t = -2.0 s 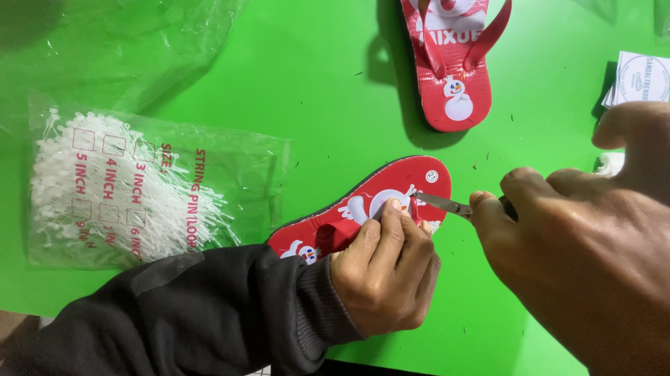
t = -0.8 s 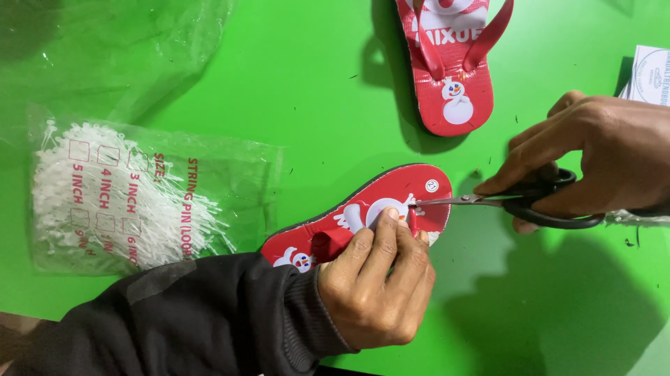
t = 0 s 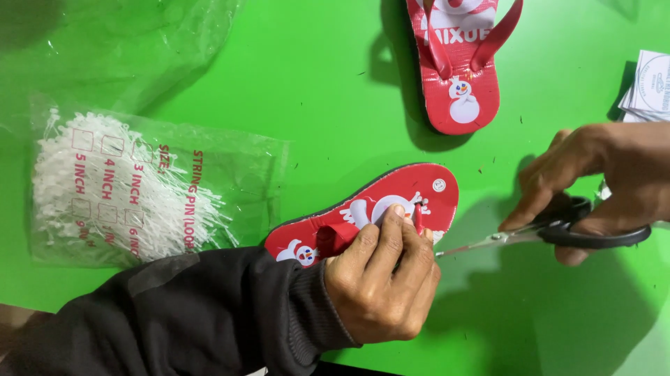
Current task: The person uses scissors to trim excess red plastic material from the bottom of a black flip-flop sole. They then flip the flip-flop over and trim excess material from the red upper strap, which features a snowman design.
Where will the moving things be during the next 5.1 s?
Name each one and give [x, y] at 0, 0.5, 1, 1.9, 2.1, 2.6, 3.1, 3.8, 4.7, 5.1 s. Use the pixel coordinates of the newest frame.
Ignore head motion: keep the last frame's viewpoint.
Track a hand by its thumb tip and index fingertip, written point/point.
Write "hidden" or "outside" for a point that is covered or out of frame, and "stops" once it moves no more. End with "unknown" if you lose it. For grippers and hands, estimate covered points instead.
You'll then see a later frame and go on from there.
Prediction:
black-handled scissors: [532, 234] [547, 204] [493, 240] [475, 241] [468, 240] [474, 240] [491, 238] [485, 248] [467, 233] [459, 235]
left hand: [431, 236]/[412, 240] [434, 237]/[416, 245] [436, 241]/[416, 245] [427, 248]/[418, 236] [431, 252]/[419, 241] [437, 247]/[416, 241] [430, 245]/[419, 241] [433, 250]/[421, 237] [432, 249]/[420, 242] [431, 255]/[418, 238]
right hand: [563, 259]/[502, 234] [571, 232]/[540, 186] [512, 262]/[490, 224] [487, 263]/[482, 235] [488, 260]/[529, 268] [482, 271]/[469, 222] [520, 258]/[497, 207] [491, 285]/[497, 240] [500, 261]/[504, 252] [481, 271]/[481, 234]

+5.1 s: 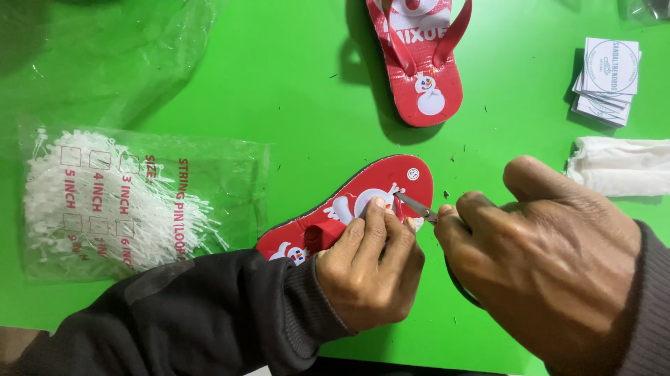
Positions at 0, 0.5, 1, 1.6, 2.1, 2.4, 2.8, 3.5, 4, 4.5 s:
red snowman flip-flop with black sole: [345, 218] [344, 218] [344, 215] [351, 205] [434, 214] [494, 194] [478, 199] [456, 221] [430, 251] [418, 243]
black-handled scissors: [437, 220] [464, 218] [476, 204] [491, 185] [523, 201] [525, 229] [520, 198] [490, 268] [528, 172] [492, 168]
left hand: [409, 238]/[398, 225] [414, 234]/[397, 228] [440, 293]/[411, 207] [413, 220]/[404, 153] [466, 234]/[465, 154] [498, 191]/[485, 85] [475, 196]/[473, 104] [503, 294]/[487, 134] [404, 182]/[424, 227] [479, 220]/[446, 170]
right hand: [459, 251]/[457, 218] [515, 234]/[471, 188] [489, 208]/[478, 181] [497, 211]/[494, 167] [509, 241]/[508, 171] [513, 284]/[496, 203] [495, 251]/[501, 198] [470, 287]/[498, 228] [492, 207]/[537, 127] [474, 207]/[483, 149]

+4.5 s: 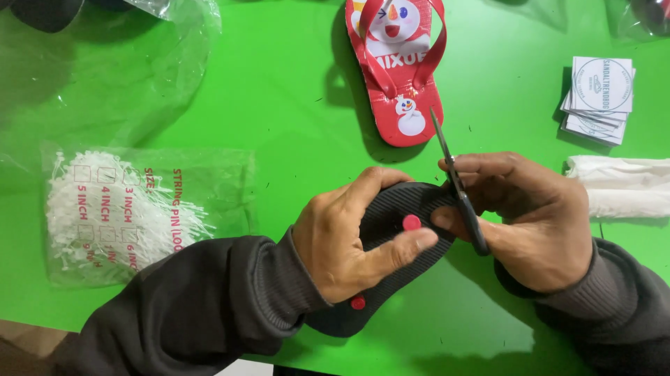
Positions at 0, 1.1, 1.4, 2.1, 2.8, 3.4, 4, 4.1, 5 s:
red snowman flip-flop with black sole: [381, 257] [340, 245] [343, 246] [350, 261] [353, 249] [354, 258] [361, 244] [365, 243] [370, 236]
black-handled scissors: [459, 186] [454, 236] [444, 243] [468, 250] [460, 261] [464, 253] [462, 252] [462, 252] [441, 242]
left hand: [430, 237]/[409, 188] [389, 210]/[393, 170] [402, 227]/[405, 181] [399, 232]/[418, 200] [394, 205]/[413, 175] [409, 230]/[412, 184] [398, 208]/[407, 168] [399, 206]/[408, 166] [377, 184]/[375, 150]
right hand: [442, 224]/[450, 167] [474, 255]/[453, 207] [481, 262]/[450, 212] [511, 271]/[461, 228] [485, 270]/[455, 243] [490, 271]/[468, 224] [471, 280]/[462, 236] [467, 283]/[463, 237] [448, 280]/[448, 233]

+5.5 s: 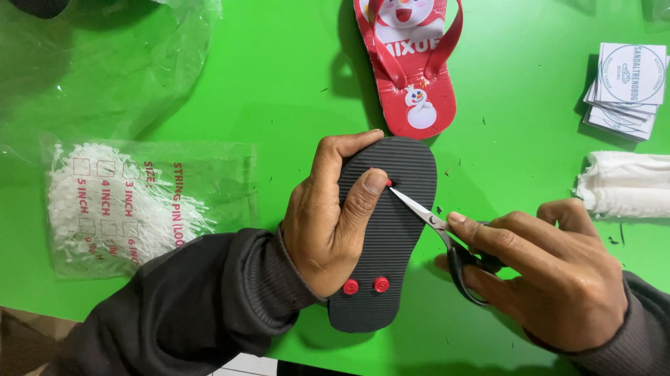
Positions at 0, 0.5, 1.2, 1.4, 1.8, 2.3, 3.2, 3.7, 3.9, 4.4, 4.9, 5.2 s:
red snowman flip-flop with black sole: [379, 235] [398, 238] [404, 245] [403, 247] [398, 249] [394, 249] [386, 248] [388, 254] [386, 253] [381, 243] [388, 253] [390, 268]
black-handled scissors: [444, 230] [449, 232] [444, 240] [444, 243] [443, 245] [443, 243] [453, 235] [453, 229] [478, 210] [483, 208] [469, 204] [469, 204]
left hand: [373, 173]/[374, 137] [383, 188]/[372, 150] [381, 190]/[370, 156] [382, 189]/[368, 163] [381, 188]/[365, 165] [377, 188]/[363, 164] [375, 188]/[364, 161] [378, 181]/[368, 158] [366, 166]/[373, 139] [366, 161]/[388, 144] [386, 185]/[400, 153] [397, 197]/[415, 167]
right hand: [452, 251]/[453, 221] [462, 253]/[460, 221] [454, 266]/[456, 235] [446, 271]/[458, 237] [448, 272]/[457, 239] [452, 273]/[456, 237] [461, 260]/[458, 222] [472, 248]/[464, 217] [471, 246]/[483, 199] [501, 230]/[502, 207] [447, 265]/[441, 220] [436, 280]/[431, 240]

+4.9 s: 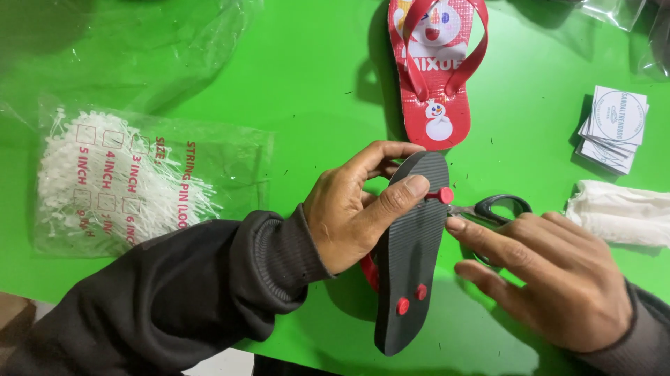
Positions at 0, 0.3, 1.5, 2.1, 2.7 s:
red snowman flip-flop with black sole: [409, 251] [411, 265] [420, 284] [440, 271] [467, 258]
left hand: [421, 184]/[424, 158] [429, 195]/[437, 172] [462, 234]/[452, 200] [414, 201]/[456, 175] [446, 244]/[448, 188]
right hand: [455, 269]/[457, 224] [447, 281]/[447, 242] [455, 248]/[465, 239] [459, 257]/[473, 211] [498, 228]/[488, 243]

